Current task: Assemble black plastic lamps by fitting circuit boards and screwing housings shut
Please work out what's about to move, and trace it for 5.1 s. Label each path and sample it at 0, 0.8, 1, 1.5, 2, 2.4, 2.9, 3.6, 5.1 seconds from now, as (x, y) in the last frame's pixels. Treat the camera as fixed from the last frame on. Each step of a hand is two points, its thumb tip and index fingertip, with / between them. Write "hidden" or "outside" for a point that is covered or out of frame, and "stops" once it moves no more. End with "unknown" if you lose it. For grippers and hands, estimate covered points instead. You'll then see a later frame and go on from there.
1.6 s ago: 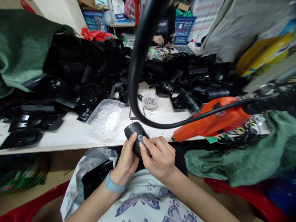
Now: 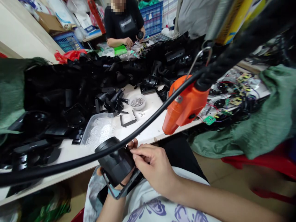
black cylindrical lamp with bracket: (116, 162) (129, 141) (127, 141) (127, 139) (128, 141) (128, 142) (130, 152) (133, 135) (127, 137)
orange electric screwdriver: (184, 105) (170, 86) (157, 92) (177, 79) (180, 79) (173, 85) (175, 80) (156, 86) (186, 89)
right hand: (136, 155)/(128, 157) (141, 94)/(146, 92) (135, 97)/(140, 98) (141, 85)/(143, 94) (131, 83)/(129, 101) (122, 94)/(126, 105) (133, 90)/(136, 99) (133, 88)/(137, 93) (133, 94)/(127, 104)

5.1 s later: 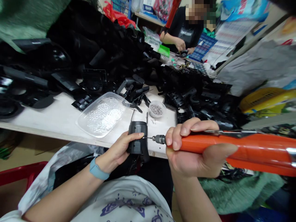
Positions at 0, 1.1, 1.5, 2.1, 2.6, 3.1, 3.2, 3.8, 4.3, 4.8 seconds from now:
black cylindrical lamp with bracket: (138, 139) (138, 139) (139, 139) (139, 139) (140, 138) (140, 139) (140, 139) (140, 138) (134, 130) (153, 129)
orange electric screwdriver: (240, 150) (244, 151) (242, 149) (226, 130) (231, 135) (221, 126) (219, 125) (209, 121) (205, 131) (195, 149)
left hand: (144, 134)/(144, 136) (142, 134)/(144, 136) (142, 134)/(144, 136) (142, 132)/(144, 135) (143, 130)/(143, 138) (144, 131)/(144, 138) (144, 130)/(144, 139) (144, 132)/(144, 140) (131, 119)/(144, 125) (157, 128)/(155, 121)
right hand: (240, 145)/(197, 133) (229, 145)/(191, 133) (217, 142)/(187, 132) (205, 126)/(182, 125) (208, 130)/(183, 126) (199, 123)/(179, 122) (195, 123)/(178, 123) (182, 122)/(169, 123) (184, 126)/(178, 125) (166, 151)/(170, 136)

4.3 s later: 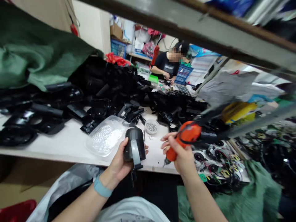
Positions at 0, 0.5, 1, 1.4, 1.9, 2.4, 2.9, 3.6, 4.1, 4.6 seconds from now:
black cylindrical lamp with bracket: (135, 145) (149, 142) (148, 145) (144, 143) (134, 156) (135, 154) (143, 170) (148, 175) (138, 160) (139, 161)
orange electric screwdriver: (184, 139) (187, 158) (184, 160) (175, 163) (199, 137) (176, 126) (200, 137) (202, 141) (207, 143) (195, 144)
left hand: (132, 136)/(143, 141) (152, 140)/(150, 136) (151, 142)/(150, 139) (145, 140)/(146, 139) (132, 152)/(137, 153) (136, 149)/(140, 155) (145, 186)/(149, 149) (146, 195)/(154, 157) (140, 154)/(141, 159) (143, 154)/(143, 160)
right hand: (170, 137)/(167, 137) (160, 158)/(163, 146) (160, 159)/(161, 150) (155, 160)/(156, 149) (185, 130)/(184, 132) (168, 122)/(168, 125) (196, 131)/(182, 135) (191, 137)/(180, 140) (192, 138)/(182, 140) (181, 139)/(172, 142)

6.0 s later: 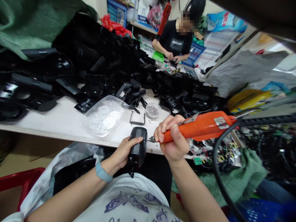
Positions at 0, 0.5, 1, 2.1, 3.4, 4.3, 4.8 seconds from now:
black cylindrical lamp with bracket: (138, 144) (58, 180) hidden hidden hidden hidden hidden
orange electric screwdriver: (199, 127) (221, 126) (192, 124) (205, 138) stops
black half-shell lamp housing: hidden hidden hidden (89, 76) (83, 134) (115, 135) (119, 135)
clear round lens: hidden hidden hidden hidden (107, 112) (118, 114) (121, 115)
left hand: (144, 138)/(143, 142) (49, 190)/(79, 166) (148, 159)/(154, 154) (102, 80)/(87, 70) (82, 123)/(95, 125) (109, 117)/(127, 126) (113, 118)/(128, 127)
right hand: (175, 124)/(171, 129) (243, 126)/(211, 125) (204, 132)/(181, 134) (147, 140)/(149, 132) (106, 116)/(102, 111) (125, 115)/(118, 105) (128, 116)/(122, 113)

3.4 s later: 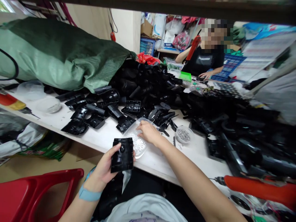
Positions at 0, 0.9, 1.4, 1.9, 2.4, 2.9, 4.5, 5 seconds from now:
black half-shell lamp housing: (123, 155) (148, 160) (153, 161) (151, 165) (156, 170) (163, 173) hidden hidden
clear round lens: (139, 132) (153, 141) (156, 143) (155, 146) (161, 152) (167, 154) hidden hidden
left hand: (123, 144)/(132, 146) (143, 141)/(159, 152) (147, 141)/(162, 154) (148, 144)/(161, 151) (156, 148)/(165, 159) (163, 151)/(168, 162) unknown
right hand: (138, 136)/(135, 131) (159, 142)/(154, 133) (162, 144)/(157, 140) (160, 147)/(154, 142) (167, 153)/(164, 154) (175, 156)/(170, 158) outside outside

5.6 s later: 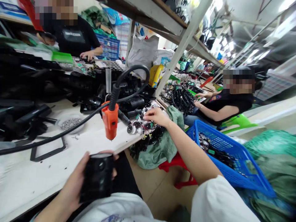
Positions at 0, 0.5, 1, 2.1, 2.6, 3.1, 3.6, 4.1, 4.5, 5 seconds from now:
black half-shell lamp housing: (98, 177) (137, 136) (135, 133) (138, 134) (137, 133) (136, 134) (136, 134) (136, 134) (138, 134) (136, 133)
clear round lens: (100, 157) (137, 123) (134, 121) (138, 123) (138, 121) (137, 122) (136, 122) (136, 123) (138, 123) (136, 122)
circuit board with black cable: (149, 129) (160, 132) (159, 130) (157, 133) (158, 138) (159, 138) (156, 137) (157, 135) (155, 138) (162, 132)
left hand: (96, 152)/(113, 152) (131, 122)/(143, 123) (129, 119)/(142, 120) (133, 121)/(145, 121) stops
right hand: (143, 119)/(145, 120) (164, 131)/(161, 131) (163, 130)/(161, 132) (155, 134)/(158, 135) (161, 132)/(159, 132) (161, 129)/(155, 133) (163, 131)/(160, 134) (156, 134)/(156, 134) (152, 138)/(152, 136) (164, 137)/(166, 135)

